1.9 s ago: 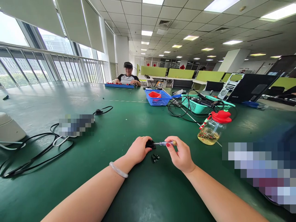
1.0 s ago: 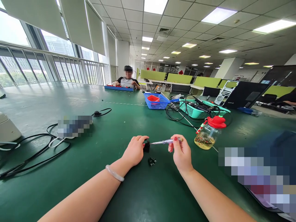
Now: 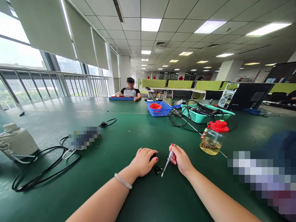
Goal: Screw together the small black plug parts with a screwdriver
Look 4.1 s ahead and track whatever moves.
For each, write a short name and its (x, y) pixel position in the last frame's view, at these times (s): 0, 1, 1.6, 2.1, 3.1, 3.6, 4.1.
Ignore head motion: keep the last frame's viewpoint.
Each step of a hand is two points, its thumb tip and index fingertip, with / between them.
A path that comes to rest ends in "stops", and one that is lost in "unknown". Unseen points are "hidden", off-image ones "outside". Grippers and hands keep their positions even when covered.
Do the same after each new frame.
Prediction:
clear-handled screwdriver: (168, 161) (172, 156) (171, 155) (170, 156) stops
black plug housing: (153, 158) (155, 166) (134, 162) (90, 165) (75, 175) (76, 173) (77, 172)
black plug insert with metal pins: (158, 170) hidden hidden hidden (69, 162) (74, 168) (76, 166)
flat black plug cover: (143, 156) (133, 163) (110, 173) (55, 190) (58, 187) hidden hidden
left hand: (157, 158)/(159, 154) (163, 173)/(157, 165) (138, 164)/(133, 160) (94, 164)/(90, 162) (71, 162)/(75, 157) (76, 165)/(80, 163) (77, 163)/(80, 162)
right hand: (171, 144)/(171, 151) (179, 139)/(177, 147) (177, 139)/(176, 146) (176, 140)/(177, 147) (178, 141)/(178, 148) stops

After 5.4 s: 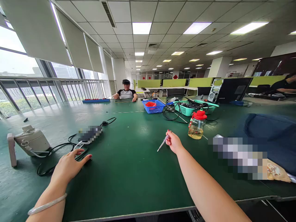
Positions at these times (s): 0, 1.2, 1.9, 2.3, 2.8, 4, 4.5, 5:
clear-handled screwdriver: (163, 143) (163, 142) (163, 143) (163, 144) (163, 144) (164, 142) (154, 142) (153, 142)
black plug housing: (81, 157) (86, 159) (87, 159) (87, 158) (86, 157) (148, 145) (145, 147) (145, 147)
flat black plug cover: hidden (85, 156) (86, 156) (88, 155) (86, 155) (148, 143) hidden hidden
left hand: (90, 153)/(84, 151) (84, 159)/(83, 152) (88, 160)/(85, 154) (87, 159)/(86, 153) (88, 158)/(84, 152) (149, 146)/(149, 143) (147, 150)/(149, 142) (148, 150)/(149, 143)
right hand: (166, 129)/(168, 135) (167, 129)/(167, 135) (167, 129)/(168, 135) (167, 129)/(168, 136) (166, 130)/(168, 135) (166, 129)/(168, 135) (153, 133)/(153, 140) (152, 134)/(152, 140)

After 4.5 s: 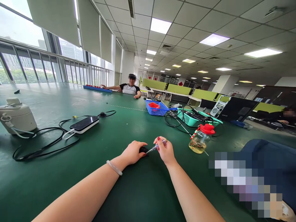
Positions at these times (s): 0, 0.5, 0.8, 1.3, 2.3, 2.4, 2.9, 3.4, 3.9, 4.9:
clear-handled screwdriver: (155, 147) (155, 147) (154, 149) (137, 165) (141, 159) (141, 158) (142, 159) (141, 165) (145, 155) (135, 168)
right hand: (158, 137)/(155, 145) (156, 139)/(154, 144) (149, 145)/(148, 148) (133, 162)/(138, 165) (137, 157)/(140, 160) (137, 157)/(140, 160) (137, 156)/(140, 159) (135, 162)/(141, 165) (140, 152)/(141, 156) (131, 168)/(135, 166)

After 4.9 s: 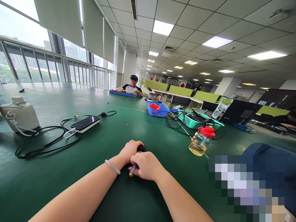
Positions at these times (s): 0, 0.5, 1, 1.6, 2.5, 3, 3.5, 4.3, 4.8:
clear-handled screwdriver: (134, 168) (155, 145) (155, 145) (163, 140) hidden hidden (156, 143) (153, 148) (148, 149)
right hand: (130, 168)/(134, 166) (156, 137)/(155, 144) (156, 137)/(155, 144) (163, 135)/(161, 139) unknown

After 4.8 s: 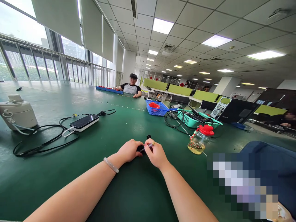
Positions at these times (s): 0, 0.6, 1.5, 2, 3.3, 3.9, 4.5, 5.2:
clear-handled screwdriver: (148, 147) (153, 143) (158, 139) (155, 140) (153, 143) stops
black plug housing: (141, 149) (142, 149) (140, 149) (140, 148) (139, 147) (96, 152) (65, 153) (65, 153)
black plug insert with metal pins: (148, 137) (148, 137) (148, 137) (146, 138) hidden hidden (52, 137) (59, 142)
left hand: (141, 155)/(143, 147) (143, 153)/(144, 146) (137, 145)/(133, 148) (140, 150)/(143, 146) (141, 149)/(141, 147) (97, 152)/(99, 152) (59, 134)/(59, 133) (67, 141)/(65, 139)
right hand: (146, 144)/(146, 149) (150, 140)/(150, 145) (159, 137)/(158, 137) (156, 137)/(154, 138) (159, 136)/(157, 141) stops

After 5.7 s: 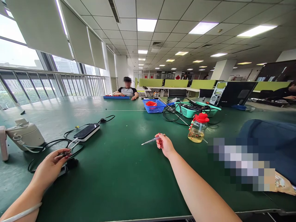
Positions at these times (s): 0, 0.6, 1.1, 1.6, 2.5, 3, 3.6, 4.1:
black plug insert with metal pins: (65, 154) (68, 159) (72, 158) hidden hidden hidden hidden hidden
flat black plug cover: (62, 172) hidden hidden hidden hidden hidden (69, 161) (70, 163)
left hand: (71, 153)/(70, 150) (70, 158)/(74, 153) (72, 159)/(77, 154) (72, 159)/(78, 154) (78, 160)/(81, 153) unknown

